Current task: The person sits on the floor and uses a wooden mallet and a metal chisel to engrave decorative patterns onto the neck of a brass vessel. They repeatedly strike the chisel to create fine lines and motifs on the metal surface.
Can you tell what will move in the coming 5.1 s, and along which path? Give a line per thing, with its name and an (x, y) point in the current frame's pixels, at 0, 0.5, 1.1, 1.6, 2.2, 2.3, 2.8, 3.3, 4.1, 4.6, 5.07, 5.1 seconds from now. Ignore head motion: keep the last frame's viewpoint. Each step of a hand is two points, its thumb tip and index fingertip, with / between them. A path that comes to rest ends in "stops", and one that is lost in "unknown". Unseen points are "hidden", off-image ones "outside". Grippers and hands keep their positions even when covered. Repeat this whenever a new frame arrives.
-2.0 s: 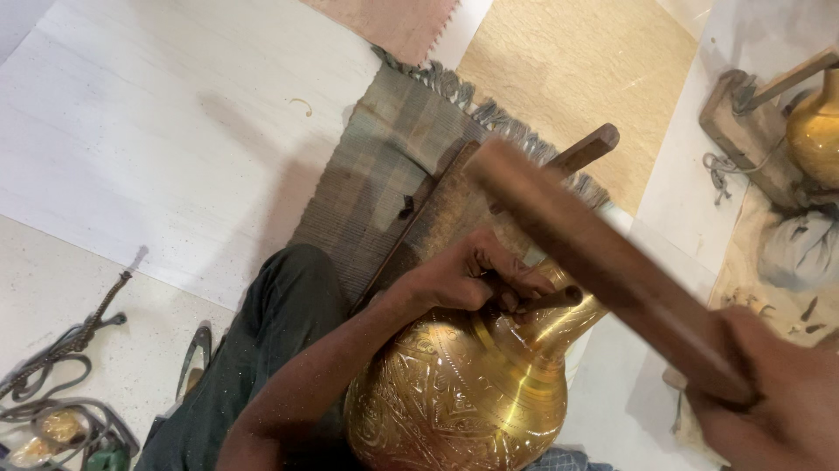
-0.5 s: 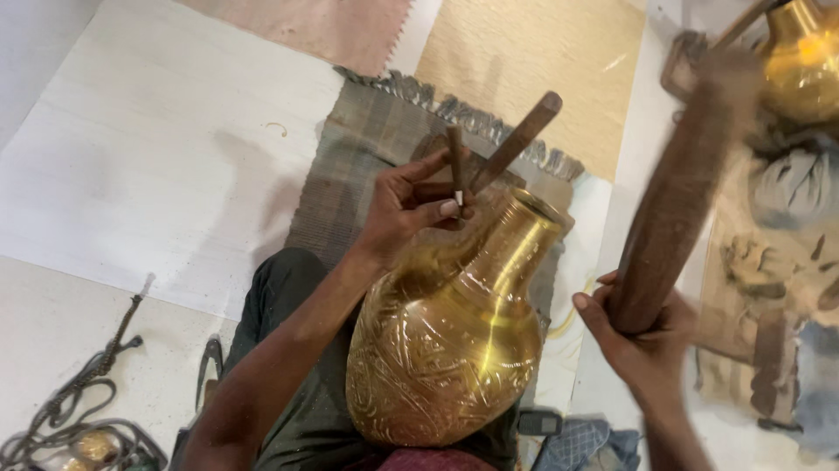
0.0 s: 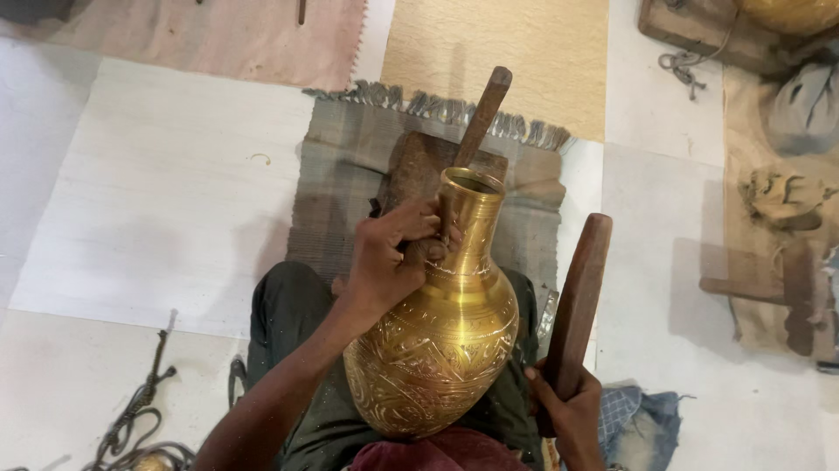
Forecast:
engraved brass vase: (437, 321) (431, 320) (428, 324) (426, 326) (425, 318) (426, 319) (426, 320) (425, 323) (421, 327) (426, 318) (408, 319) (409, 319)
wooden mallet stick: (577, 314) (523, 222) (455, 195) (440, 175) (575, 228) (544, 222) (462, 164) (448, 102) (434, 182) (577, 242) (517, 317) (514, 315)
metal chisel: (439, 243) (428, 247) (424, 246) (425, 243) (445, 250) (447, 249) (446, 244) (446, 244) (439, 244) (405, 217) (458, 245) (457, 246)
left hand: (436, 240)/(453, 234) (425, 250)/(440, 243) (412, 247)/(436, 221) (410, 253)/(439, 222) (422, 271)/(447, 237) (434, 286)/(446, 234) (424, 269)/(442, 233) (427, 267)/(446, 227) (415, 282)/(438, 224) (420, 241)/(421, 211) (427, 274)/(463, 222) (427, 277)/(463, 223)
right hand: (530, 373)/(541, 371) (549, 309)/(568, 286) (578, 266)/(564, 233) (553, 278)/(535, 229) (521, 331)/(534, 311) (531, 333)/(548, 313) (561, 280)/(549, 241) (544, 260)/(539, 219) (540, 269)/(531, 233) (521, 299)/(531, 288) (513, 372)/(540, 339) (514, 371)/(542, 335)

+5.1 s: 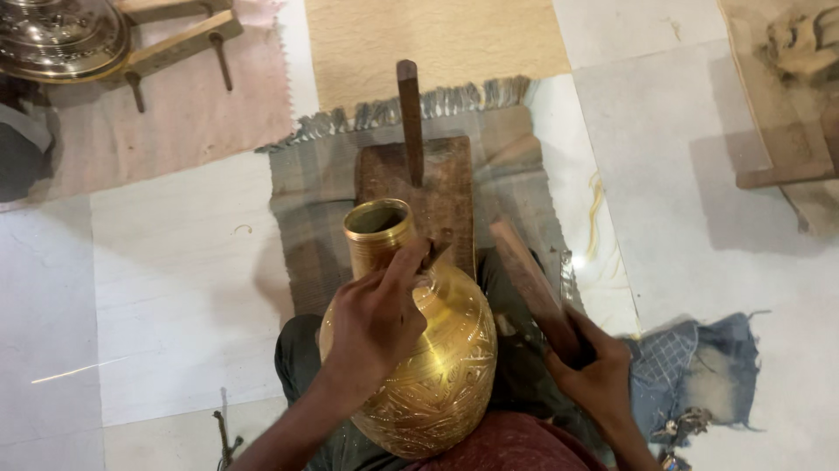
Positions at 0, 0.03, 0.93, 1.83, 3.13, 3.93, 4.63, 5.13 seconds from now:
engraved brass vase: (413, 343) (414, 342) (408, 342) (412, 342) (422, 344) (430, 340) stops
wooden mallet stick: (537, 292) (533, 291) (539, 222) (494, 258) (561, 240) (543, 246) (623, 235) (598, 232)
metal chisel: (429, 260) (428, 261) (419, 261) (414, 271) (453, 256) (449, 256) (463, 256) (466, 249)
left hand: (412, 297)/(422, 239) (412, 300)/(422, 240) (397, 306)/(406, 249) (408, 309)/(417, 251) (416, 287)/(442, 246) (421, 276)/(455, 242) (448, 271)/(455, 244) (467, 269)/(466, 234)
right hand: (551, 349)/(568, 307) (550, 348)/(568, 303) (563, 296)/(563, 231) (565, 301)/(568, 240) (583, 296)/(580, 236) (597, 289)/(601, 229) (621, 292)/(632, 234) (630, 288)/(624, 229)

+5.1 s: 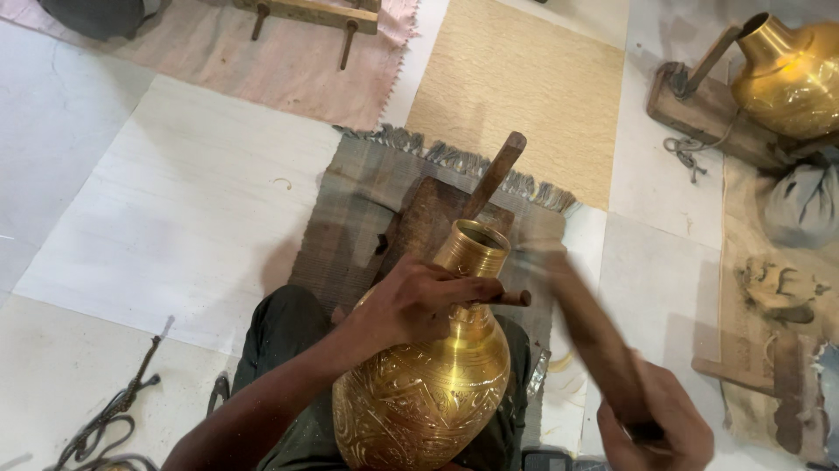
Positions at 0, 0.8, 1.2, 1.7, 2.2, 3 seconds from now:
wooden mallet stick: (598, 340) (674, 354) (674, 362) (601, 359) (663, 371) (603, 304)
metal chisel: (494, 298) (502, 295) (501, 295) (484, 297) (465, 290) (477, 293)
left hand: (485, 316)/(504, 286) (487, 319)/(507, 276) (485, 307)/(507, 274) (468, 325)/(485, 283) (439, 287)/(468, 272) (449, 303)/(485, 279)
right hand: (603, 400)/(623, 347) (635, 406)/(669, 364) (647, 411)/(672, 361) (623, 422)/(640, 364) (605, 406)/(633, 367) (568, 387)/(587, 362)

